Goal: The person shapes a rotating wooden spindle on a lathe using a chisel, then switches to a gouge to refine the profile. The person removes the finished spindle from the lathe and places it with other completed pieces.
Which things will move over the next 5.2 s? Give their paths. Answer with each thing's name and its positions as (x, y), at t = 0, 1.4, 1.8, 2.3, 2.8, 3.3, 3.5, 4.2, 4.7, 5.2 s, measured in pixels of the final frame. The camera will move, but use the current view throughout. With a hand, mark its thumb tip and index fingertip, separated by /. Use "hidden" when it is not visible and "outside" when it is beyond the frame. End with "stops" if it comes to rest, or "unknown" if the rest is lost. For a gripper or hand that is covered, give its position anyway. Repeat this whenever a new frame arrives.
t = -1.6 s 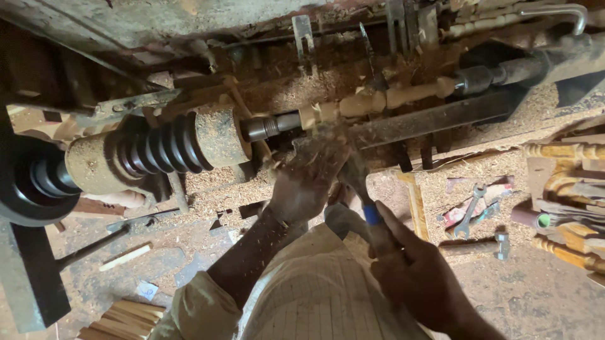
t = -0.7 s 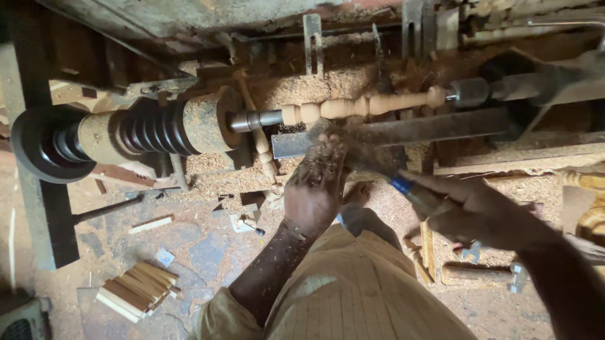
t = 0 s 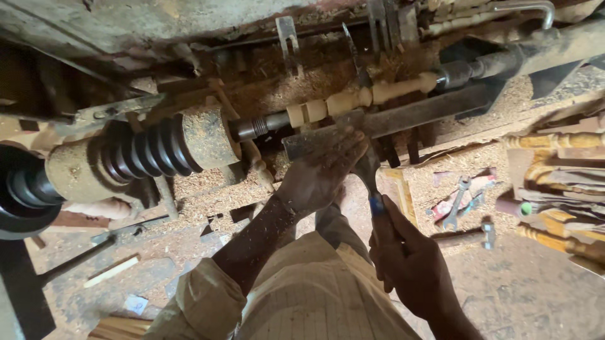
wide chisel with blue-banded handle: (374, 196) (378, 198) (379, 192) (379, 192) (381, 191) (394, 200) (407, 188) (424, 157) (414, 169) (423, 151)
left hand: (345, 168)/(362, 145) (342, 176)/(358, 142) (345, 158)/(359, 139) (336, 165)/(353, 142) (340, 158)/(356, 142) (369, 174)/(373, 147) (379, 172)/(379, 142) (391, 155)/(378, 129) (369, 145)/(371, 128) (374, 137)/(373, 121)
right hand: (376, 228)/(380, 195) (383, 222)/(375, 191) (385, 219)/(383, 183) (397, 235)/(384, 177) (399, 235)/(386, 181) (404, 239)/(400, 193) (425, 225)/(416, 185) (453, 185)/(430, 155) (443, 199)/(419, 173) (456, 171)/(431, 147)

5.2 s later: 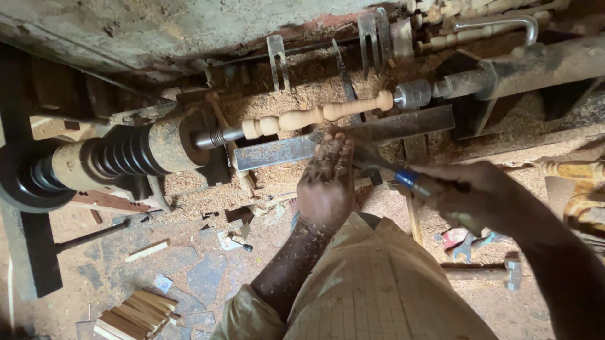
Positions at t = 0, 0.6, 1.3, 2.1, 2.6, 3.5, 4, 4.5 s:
wide chisel with blue-banded handle: (396, 173) (377, 198) (338, 201) (354, 199) (374, 192) (367, 197) (342, 201) (375, 241)
left hand: (346, 155)/(344, 138) (345, 158)/(367, 144) (341, 157)/(358, 143) (350, 151)/(361, 148) (341, 155)/(357, 138) (344, 150)/(363, 136) (341, 154)/(356, 139) (317, 202)/(321, 181)
right hand: (427, 198)/(412, 169) (381, 246)/(391, 199) (323, 238)/(346, 204) (352, 228)/(365, 187) (379, 245)/(384, 180) (367, 243)/(379, 186) (332, 223)/(351, 189) (370, 274)/(374, 258)

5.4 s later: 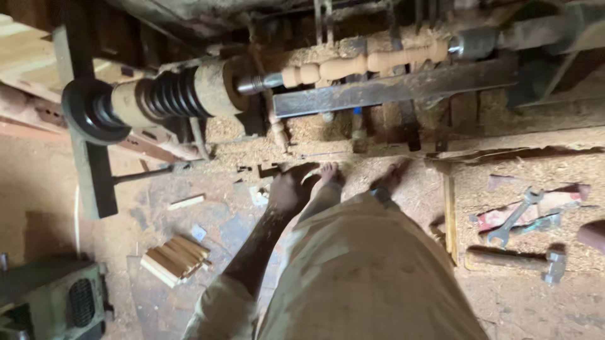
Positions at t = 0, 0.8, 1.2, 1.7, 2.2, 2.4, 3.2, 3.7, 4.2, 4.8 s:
long dark steel gouge: (441, 104) (441, 104) (441, 104) (441, 104) (461, 103) (476, 146) (446, 205) (444, 203) (416, 207) (406, 204)
left hand: (316, 176)/(314, 164) (351, 168)/(351, 156) (454, 156)/(451, 153) (464, 127)/(457, 140) (473, 171)/(454, 155) (427, 192)/(424, 164) (406, 140)/(429, 113) (412, 120)/(423, 103) (404, 122)/(432, 102) (424, 113)/(449, 97)
right hand: (514, 335)/(526, 309) (385, 191)/(393, 178) (443, 235)/(449, 227) (558, 308)/(550, 306) (465, 106)/(451, 127) (477, 186)/(475, 200) (477, 314)/(482, 282) (487, 332)/(487, 288) (420, 322)/(446, 294) (379, 303)/(404, 277)

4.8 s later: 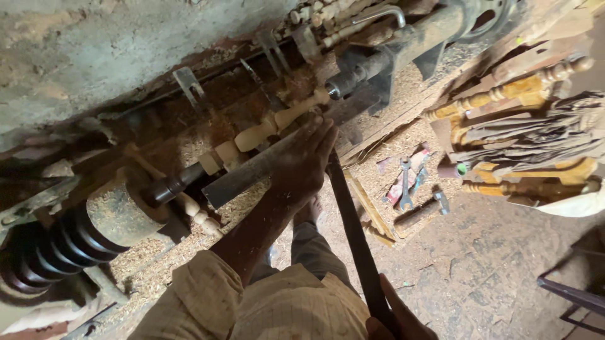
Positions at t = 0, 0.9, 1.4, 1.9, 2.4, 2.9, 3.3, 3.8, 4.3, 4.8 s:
long dark steel gouge: (352, 222) (395, 200) (390, 187) (390, 166) (393, 145) (389, 138) (386, 156) (389, 182) (380, 207) (366, 220)
left hand: (322, 147)/(333, 129) (327, 152)/(340, 131) (326, 150)/(328, 132) (316, 142)/(320, 125) (309, 139)/(311, 123) (301, 139)/(300, 124) (304, 136)/(307, 123) (312, 146)/(320, 128) (321, 144)/(335, 126) (331, 139)/(344, 123)
right hand: (378, 317)/(379, 281) (468, 284)/(460, 242) (472, 239)/(455, 209) (471, 201)/(447, 172) (465, 181)/(439, 157) (455, 158)/(428, 137) (466, 185)/(442, 158) (470, 228)/(452, 199) (439, 290)/(438, 257) (396, 313)/(410, 282)

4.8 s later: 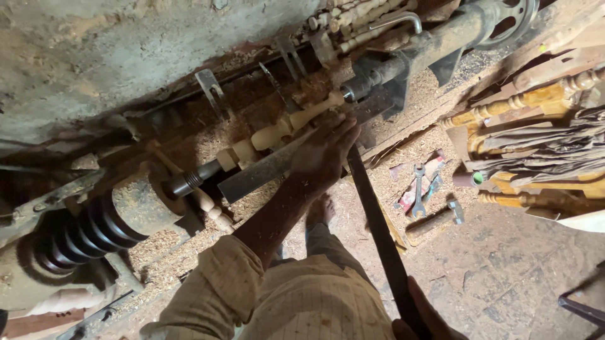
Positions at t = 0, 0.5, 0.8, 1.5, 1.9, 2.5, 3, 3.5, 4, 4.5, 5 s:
wide chisel with blue-banded handle: (261, 119) (261, 119) (261, 119) (261, 119) (261, 119) (261, 119) (261, 119) (261, 119) (279, 171) (348, 177) (393, 180)
long dark steel gouge: (377, 225) (423, 204) (437, 184) (420, 181) (415, 198) (398, 217) (390, 226) (305, 151) (277, 113) stops
left hand: (345, 142)/(358, 126) (350, 135)/(355, 123) (340, 131)/(343, 120) (322, 139)/(330, 126) (332, 141)/(339, 128) (339, 139)/(349, 126) (308, 223)/(305, 201) (287, 268)/(278, 256) (295, 294)/(284, 285) (302, 259)/(294, 247) (350, 179)/(352, 159)
right hand: (404, 322)/(421, 290) (473, 278)/(469, 241) (484, 234)/(471, 199) (474, 237)/(462, 203) (467, 269)/(464, 235) (433, 305)/(444, 270) (439, 301)/(443, 276) (318, 182)/(318, 164) (279, 188)/(274, 165) (354, 210)/(337, 181) (387, 224)/(380, 183)

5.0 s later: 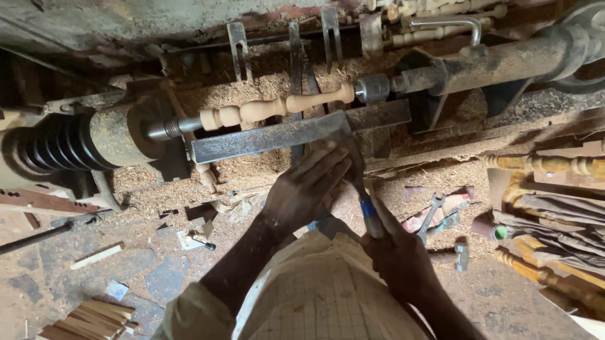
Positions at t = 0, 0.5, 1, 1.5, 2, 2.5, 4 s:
wide chisel with blue-banded handle: (365, 200) (358, 184) (354, 174) (357, 179) (346, 185) (325, 189) (353, 179)
left hand: (343, 182)/(350, 162) (342, 155)/(352, 139) (334, 162)/(347, 136) (342, 148)/(349, 134) (333, 147)/(342, 135) (321, 153)/(331, 142) (327, 156)/(339, 139)
right hand: (366, 241)/(378, 197) (361, 230)/(373, 187) (356, 219)/(369, 188) (364, 216)/(374, 183) (359, 230)/(369, 178) (340, 236)/(354, 184) (344, 222)/(358, 189)

